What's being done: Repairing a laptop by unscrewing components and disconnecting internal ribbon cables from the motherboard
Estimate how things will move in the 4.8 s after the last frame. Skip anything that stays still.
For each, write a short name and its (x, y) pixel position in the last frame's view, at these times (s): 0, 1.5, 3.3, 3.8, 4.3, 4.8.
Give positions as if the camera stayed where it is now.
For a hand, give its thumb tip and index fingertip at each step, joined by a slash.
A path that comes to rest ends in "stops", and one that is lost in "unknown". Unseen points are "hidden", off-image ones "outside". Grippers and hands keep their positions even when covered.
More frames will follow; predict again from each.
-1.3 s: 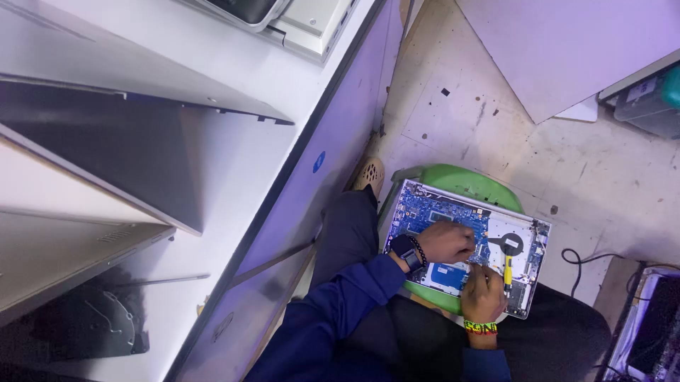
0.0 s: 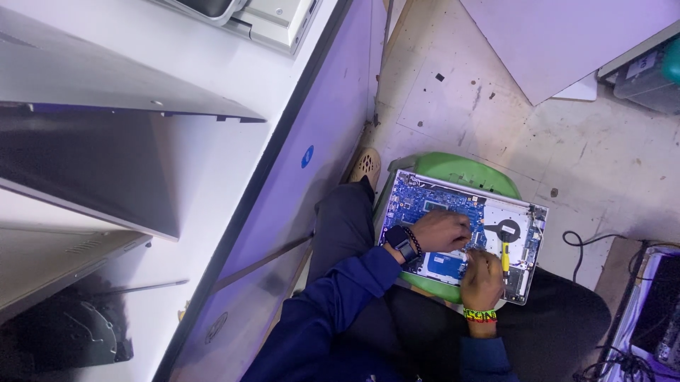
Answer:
left hand: (468, 243)/(466, 238) (468, 241)/(466, 239) (489, 27)/(482, 12) (454, 67)/(440, 55) unknown

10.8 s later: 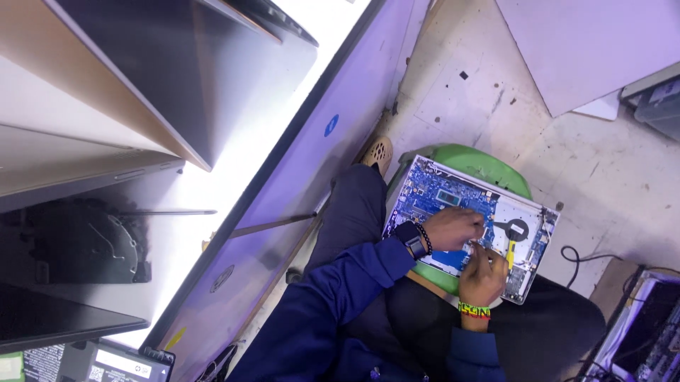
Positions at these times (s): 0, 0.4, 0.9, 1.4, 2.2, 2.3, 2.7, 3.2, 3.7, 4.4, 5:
left hand: (475, 238)/(474, 237) (473, 233)/(470, 232) (471, 221)/(468, 220) (470, 218)/(467, 218) (468, 212)/(467, 212) (469, 213)/(468, 212) (468, 213)/(467, 212) (473, 228)/(474, 227) (473, 234)/(471, 230) (472, 237)/(474, 234) (474, 241)/(475, 238)

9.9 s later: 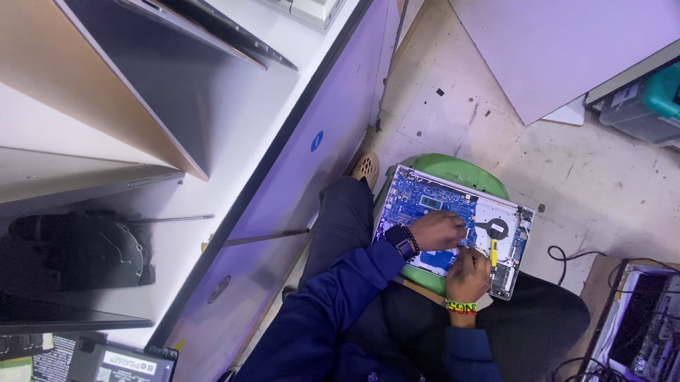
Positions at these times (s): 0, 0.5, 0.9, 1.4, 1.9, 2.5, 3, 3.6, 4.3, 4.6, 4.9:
left hand: (456, 243)/(453, 239) (457, 239)/(453, 235) (454, 244)/(453, 240) (452, 234)/(452, 233) (445, 234)/(448, 235) stops
right hand: (462, 256)/(460, 250) (462, 257)/(459, 249) (460, 261)/(458, 252) (452, 252)/(459, 243) (457, 252)/(457, 243) (459, 252)/(457, 243) (465, 244)/(458, 241) (463, 242)/(460, 243) (467, 248)/(461, 242) (464, 242)/(461, 243) (460, 239)/(460, 243)

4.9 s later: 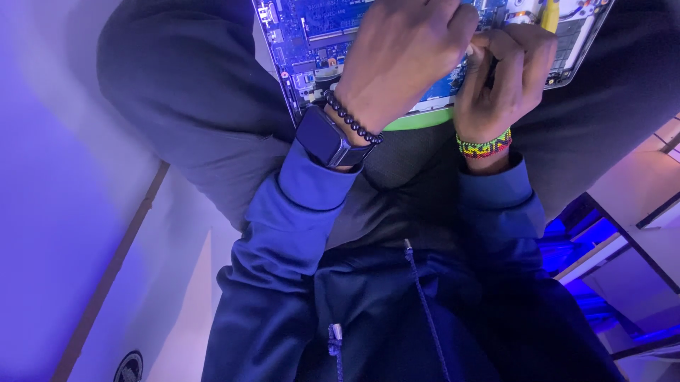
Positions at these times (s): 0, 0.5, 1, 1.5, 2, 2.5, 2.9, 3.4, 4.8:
left hand: (441, 25)/(447, 39) (434, 22)/(441, 39) (447, 24)/(444, 36) (439, 23)/(442, 33) (461, 27)/(440, 19) (462, 23)/(441, 19) (462, 13)/(445, 11) (460, 20)/(441, 17) (436, 33)/(437, 40)
right hand: (480, 37)/(480, 39) (478, 37)/(477, 38) (490, 52)/(476, 40) (488, 50)/(473, 39) (470, 42)/(461, 30) (473, 38)/(466, 34) (476, 34)/(469, 27) (474, 41)/(469, 28) (465, 50)/(459, 54)

